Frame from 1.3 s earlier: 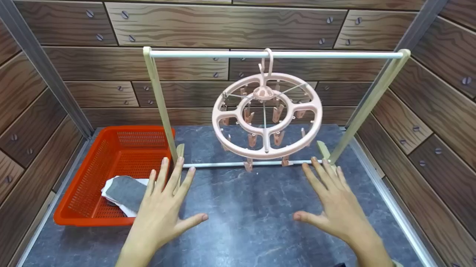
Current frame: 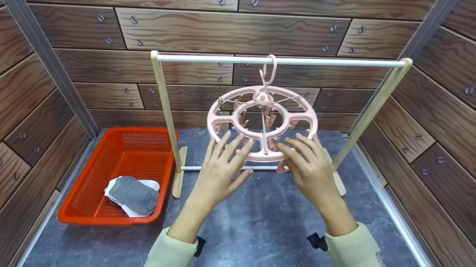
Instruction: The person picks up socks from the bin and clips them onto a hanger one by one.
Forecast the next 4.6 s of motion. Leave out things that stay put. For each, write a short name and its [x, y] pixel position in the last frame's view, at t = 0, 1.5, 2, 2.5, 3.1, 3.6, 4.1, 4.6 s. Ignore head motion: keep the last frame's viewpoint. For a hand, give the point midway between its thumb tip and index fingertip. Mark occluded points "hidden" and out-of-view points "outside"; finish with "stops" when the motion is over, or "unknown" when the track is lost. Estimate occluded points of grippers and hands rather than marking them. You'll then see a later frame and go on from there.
gray sock: [134, 194] [134, 194] [134, 194] [134, 194] [134, 192] [136, 190] [143, 189] [141, 182]
left hand: [260, 160] [252, 159] [250, 160] [200, 169] [160, 195] [162, 199] [151, 192] [152, 187]
right hand: [287, 155] [282, 175] [257, 176] stops

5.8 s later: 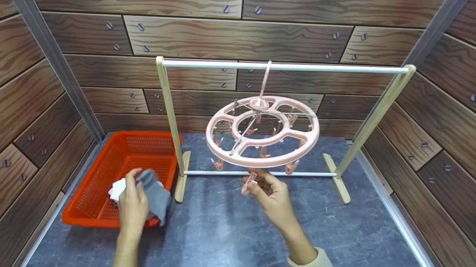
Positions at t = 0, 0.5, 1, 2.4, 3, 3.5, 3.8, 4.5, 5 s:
gray sock: [155, 194] [166, 208] [169, 198] [233, 201] [240, 206] [241, 203] [242, 203] [247, 201] [236, 216]
left hand: [154, 179] [183, 216] [178, 198] [239, 193] [248, 195] [250, 193] [253, 193] [253, 191] [261, 174]

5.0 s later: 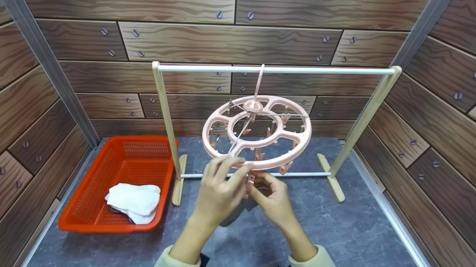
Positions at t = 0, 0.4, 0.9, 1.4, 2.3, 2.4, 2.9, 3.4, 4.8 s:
left hand: [257, 174] [276, 171] [261, 173] [251, 172] [248, 166] [244, 164] [240, 161] [241, 163] [228, 165]
right hand: [253, 182] [253, 187] [267, 183] [281, 163] [271, 169] [273, 172] [256, 178] [246, 175] [246, 181]

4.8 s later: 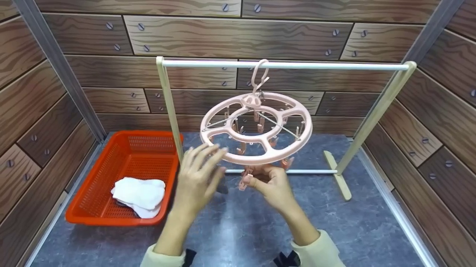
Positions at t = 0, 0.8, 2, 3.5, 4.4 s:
white sock: [139, 192] [143, 192] [145, 190] [172, 187] [197, 186]
left hand: [232, 162] [164, 190] [156, 187] [186, 199] [202, 179]

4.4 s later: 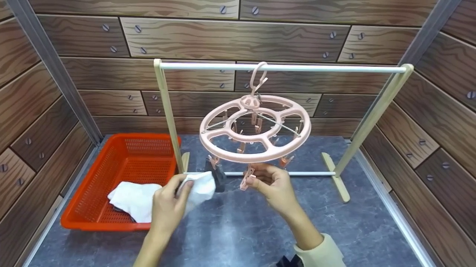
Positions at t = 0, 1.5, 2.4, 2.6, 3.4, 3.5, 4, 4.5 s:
white sock: [196, 190] [237, 208] [248, 205] [243, 213] [219, 181] stops
left hand: [200, 182] [246, 192] [246, 176] [257, 170] [244, 165] [243, 165] [253, 171] [255, 166]
right hand: [254, 176] [260, 179] [256, 181] [256, 181] [296, 150] [293, 151] [282, 163] [271, 169]

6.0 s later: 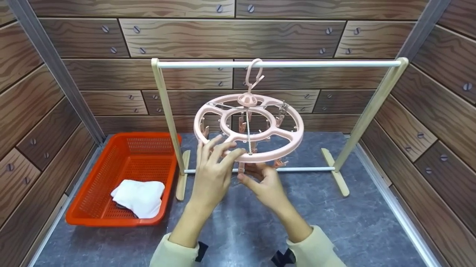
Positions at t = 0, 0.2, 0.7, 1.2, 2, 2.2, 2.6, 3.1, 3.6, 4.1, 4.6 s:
white sock: [140, 197] [140, 197] [140, 197] [140, 197] [143, 194] [141, 193] [142, 191] [146, 192] [143, 186] [142, 183] [157, 189]
left hand: [247, 158] [246, 158] [240, 157] [191, 170] [159, 194] [162, 199] [165, 203] [159, 201] [145, 190] [146, 179] [155, 182]
right hand: [247, 171] [245, 173] [246, 175] [251, 173] [252, 173] [253, 174] [254, 173] stops

